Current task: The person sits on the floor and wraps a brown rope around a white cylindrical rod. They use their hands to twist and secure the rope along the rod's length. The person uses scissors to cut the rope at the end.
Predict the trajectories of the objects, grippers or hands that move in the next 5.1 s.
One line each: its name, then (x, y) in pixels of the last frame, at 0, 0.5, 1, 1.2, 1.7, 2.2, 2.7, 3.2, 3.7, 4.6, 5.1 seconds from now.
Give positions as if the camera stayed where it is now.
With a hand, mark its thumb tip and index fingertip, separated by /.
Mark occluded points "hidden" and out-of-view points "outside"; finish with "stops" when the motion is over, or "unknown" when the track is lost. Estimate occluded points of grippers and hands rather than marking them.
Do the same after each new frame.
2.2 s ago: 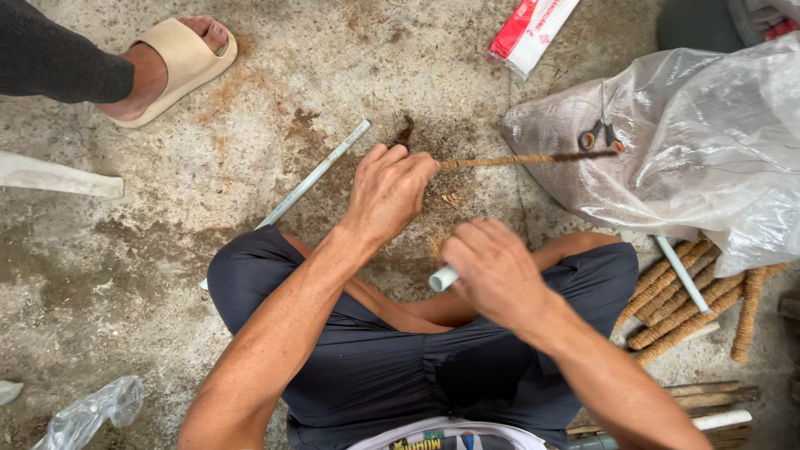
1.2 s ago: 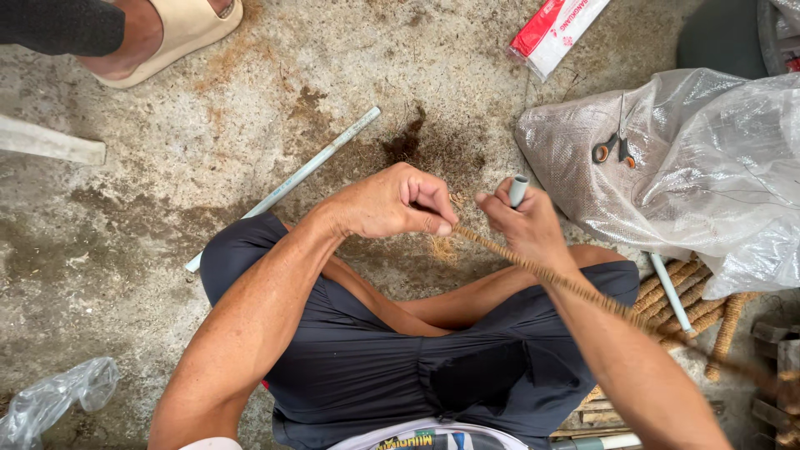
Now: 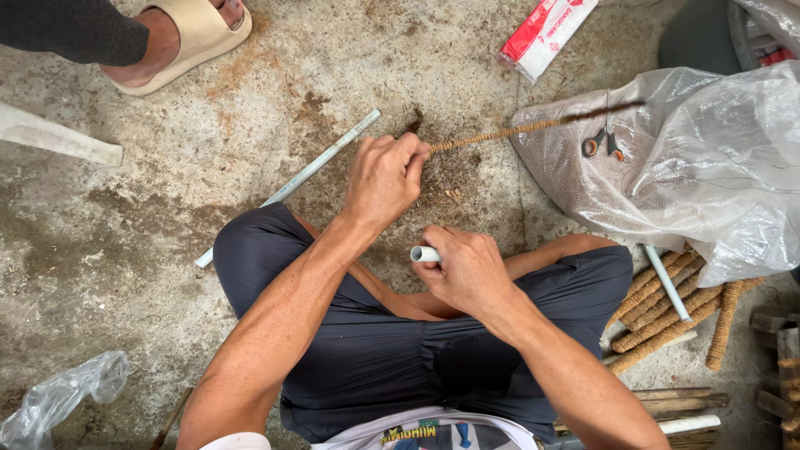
thin stick wrapped in brown coir fiber: (512, 131) (458, 193) (519, 261) (513, 302) (566, 125) (523, 93) (524, 103) (565, 212) (514, 286) (531, 108) (510, 145)
short pale PVC pipe: (435, 255) (485, 202) (497, 144) (492, 164) (471, 197) (471, 200) (440, 235) (464, 211) (472, 171) (450, 216) (421, 241)
left hand: (422, 156)/(421, 159) (431, 190)/(430, 198) (417, 207)/(421, 209) (409, 219)/(409, 219) (420, 164)/(421, 158) (425, 160)/(424, 148) (424, 157)/(424, 149) (424, 189)/(435, 198) (414, 217)/(415, 210) (413, 165)/(412, 161) (416, 174)/(417, 175)
right hand: (418, 257)/(429, 252) (476, 199)/(493, 192) (466, 157)/(499, 167) (456, 179)/(492, 183) (449, 180)/(468, 194) (440, 187)/(461, 203) (412, 229)/(436, 234) (460, 211)/(465, 201) (443, 183)/(475, 186) (414, 209)/(438, 224) (422, 240)/(428, 234)

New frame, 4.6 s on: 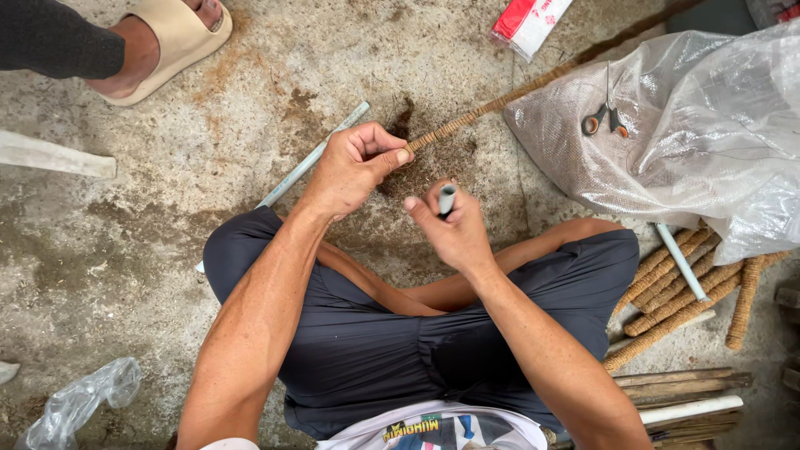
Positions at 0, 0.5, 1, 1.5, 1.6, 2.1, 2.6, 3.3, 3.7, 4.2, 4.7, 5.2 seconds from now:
thin stick wrapped in brown coir fiber: (525, 89) (505, 128) (513, 237) (545, 219) (558, 157) (485, 76) (536, 162) (563, 194) (536, 65) (521, 145) (520, 261) (560, 277)
short pale PVC pipe: (446, 206) (418, 233) (465, 161) (466, 195) (463, 197) (427, 231) (454, 211) (491, 193) (458, 221) (432, 232) (471, 162) (477, 193)
left hand: (406, 156)/(405, 151) (411, 165)/(411, 166) (420, 200)/(419, 199) (414, 195)/(413, 189) (416, 179)/(415, 174) (403, 148)/(402, 147) (414, 179)/(421, 180) (426, 189)/(425, 185) (416, 152)/(416, 151) (423, 169)/(426, 169) (420, 209)/(421, 209) (420, 206)/(421, 202)
right hand: (409, 201)/(434, 215) (420, 232)/(425, 225) (449, 177)/(463, 169) (439, 200)/(458, 198) (440, 182)/(446, 198) (405, 222)/(425, 227) (448, 203)/(451, 198) (461, 193)/(477, 213) (424, 219)/(446, 230) (437, 239)/(439, 223) (451, 178)/(472, 173) (448, 193)/(470, 206)

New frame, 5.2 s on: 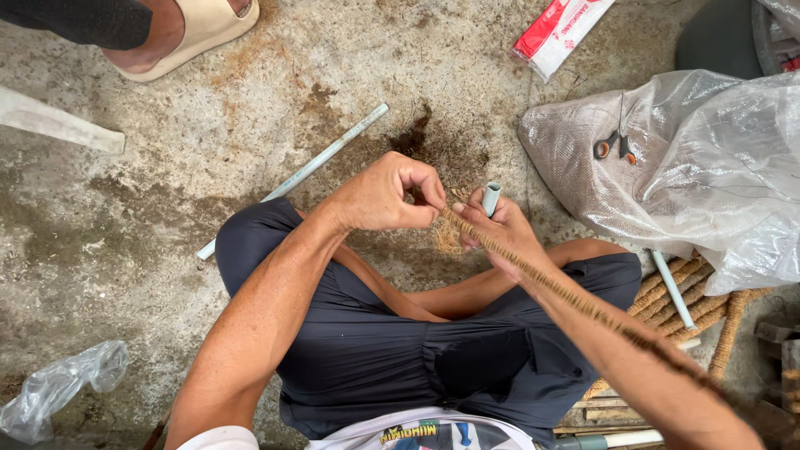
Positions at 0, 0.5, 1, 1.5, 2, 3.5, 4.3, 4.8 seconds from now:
thin stick wrapped in brown coir fiber: (569, 294) (583, 126) (541, 122) (514, 102) (502, 183) (494, 59) (510, 96) (519, 160)
short pale PVC pipe: (489, 206) (476, 213) (451, 229) (442, 280) (492, 250) (491, 208) (425, 286) (469, 259)
left hand: (433, 215)/(435, 211) (438, 175)/(439, 171) (433, 164)/(432, 165) (419, 151)/(418, 149) (434, 182)/(439, 185) (408, 137)/(410, 131) (409, 138)/(405, 133) (437, 162)/(436, 162)
right hand: (460, 204)/(481, 219) (442, 208)/(462, 224) (425, 224)/(452, 237) (423, 265)/(447, 273) (473, 212)/(500, 230) (457, 202)/(479, 223) (403, 260)/(423, 283) (472, 225)/(479, 232)

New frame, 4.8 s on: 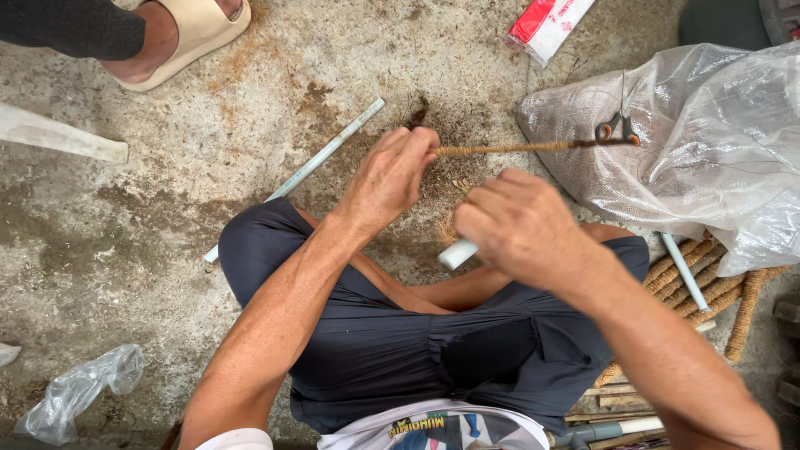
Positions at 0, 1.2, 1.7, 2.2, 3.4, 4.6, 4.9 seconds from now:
thin stick wrapped in brown coir fiber: (515, 148) (515, 255) (551, 130) (498, 95) (535, 187) outside (302, 132)
short pale PVC pipe: (468, 249) (489, 137) (492, 182) (432, 242) (492, 169) (437, 140) (429, 150)
left hand: (432, 154)/(431, 153) (418, 203)/(422, 181) (416, 153)/(407, 126) (394, 137)/(378, 113) (414, 158)/(404, 130) (410, 172)/(404, 142) (425, 170)/(443, 150)
right hand: (470, 215)/(476, 221) (453, 150)/(492, 163) (461, 178)/(482, 194) (405, 234)/(427, 240) (455, 167)/(477, 189) (415, 137)/(413, 133) (436, 134)/(433, 120)

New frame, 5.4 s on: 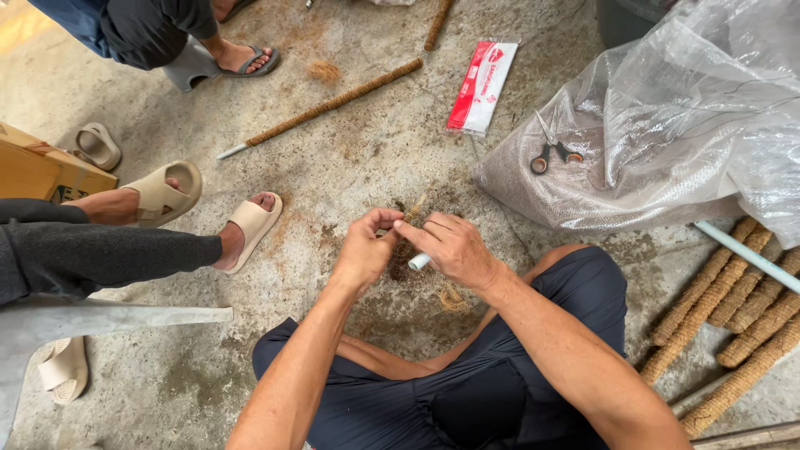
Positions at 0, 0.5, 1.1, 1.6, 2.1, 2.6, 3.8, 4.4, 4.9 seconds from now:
thin stick wrapped in brown coir fiber: (402, 228) (398, 224) (419, 240) (282, 301) (304, 314) (385, 248) (396, 290) (393, 282) (362, 318)
short pale PVC pipe: (425, 259) (438, 290) (452, 235) (429, 266) (423, 281) (427, 297) (468, 243) (457, 263) (447, 264)
left hand: (400, 230)/(404, 217) (398, 226)/(398, 218) (413, 255)/(416, 253) (395, 280)/(393, 279) (381, 229)/(379, 231) (393, 239)/(389, 222) (418, 249)/(411, 231) (415, 257)/(401, 226) (409, 263)/(390, 223)
right hand: (415, 245)/(402, 225) (411, 266)/(403, 249) (430, 243)/(416, 248) (425, 266)/(409, 263) (398, 271)/(398, 242) (399, 276)/(402, 257) (425, 240)/(423, 234) (416, 250)/(422, 236) (410, 253)/(410, 238)

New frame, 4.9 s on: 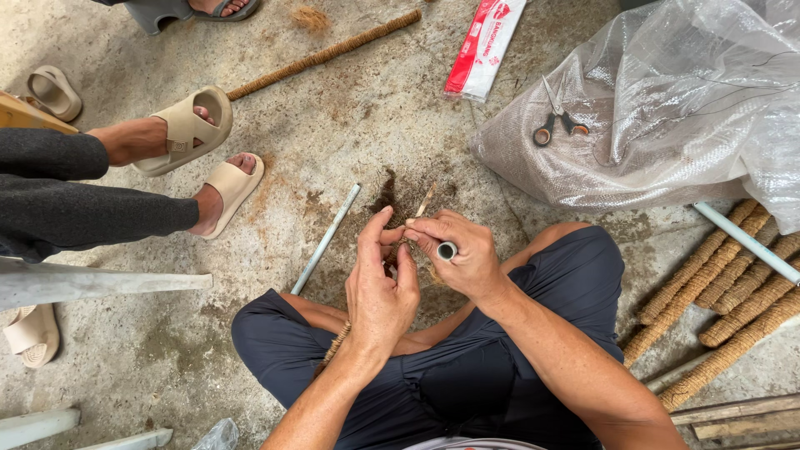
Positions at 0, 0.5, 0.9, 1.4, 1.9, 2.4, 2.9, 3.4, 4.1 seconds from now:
thin stick wrapped in brown coir fiber: (356, 310) (344, 317) (337, 315) (335, 315) (371, 282) (388, 275) (447, 286) (370, 310) (399, 260)
short pale PVC pipe: (448, 251) (456, 230) (440, 257) (449, 269) (479, 314) (492, 325) (500, 257) (459, 264) (477, 301)
left hand: (406, 250)/(384, 207) (406, 253)/(389, 211) (405, 255)/(398, 223) (402, 252)/(405, 232) (403, 247)/(411, 237) (408, 249)/(416, 238) (439, 287)/(452, 283) (427, 280)/(425, 261) (420, 229)/(430, 230)
right hand: (407, 239)/(407, 223) (414, 236)/(417, 229) (406, 246)/(408, 233) (407, 250)/(408, 230) (431, 293)/(462, 299) (451, 312)/(465, 320) (480, 275)/(490, 286) (442, 270)/(456, 261) (443, 293)/(458, 296)

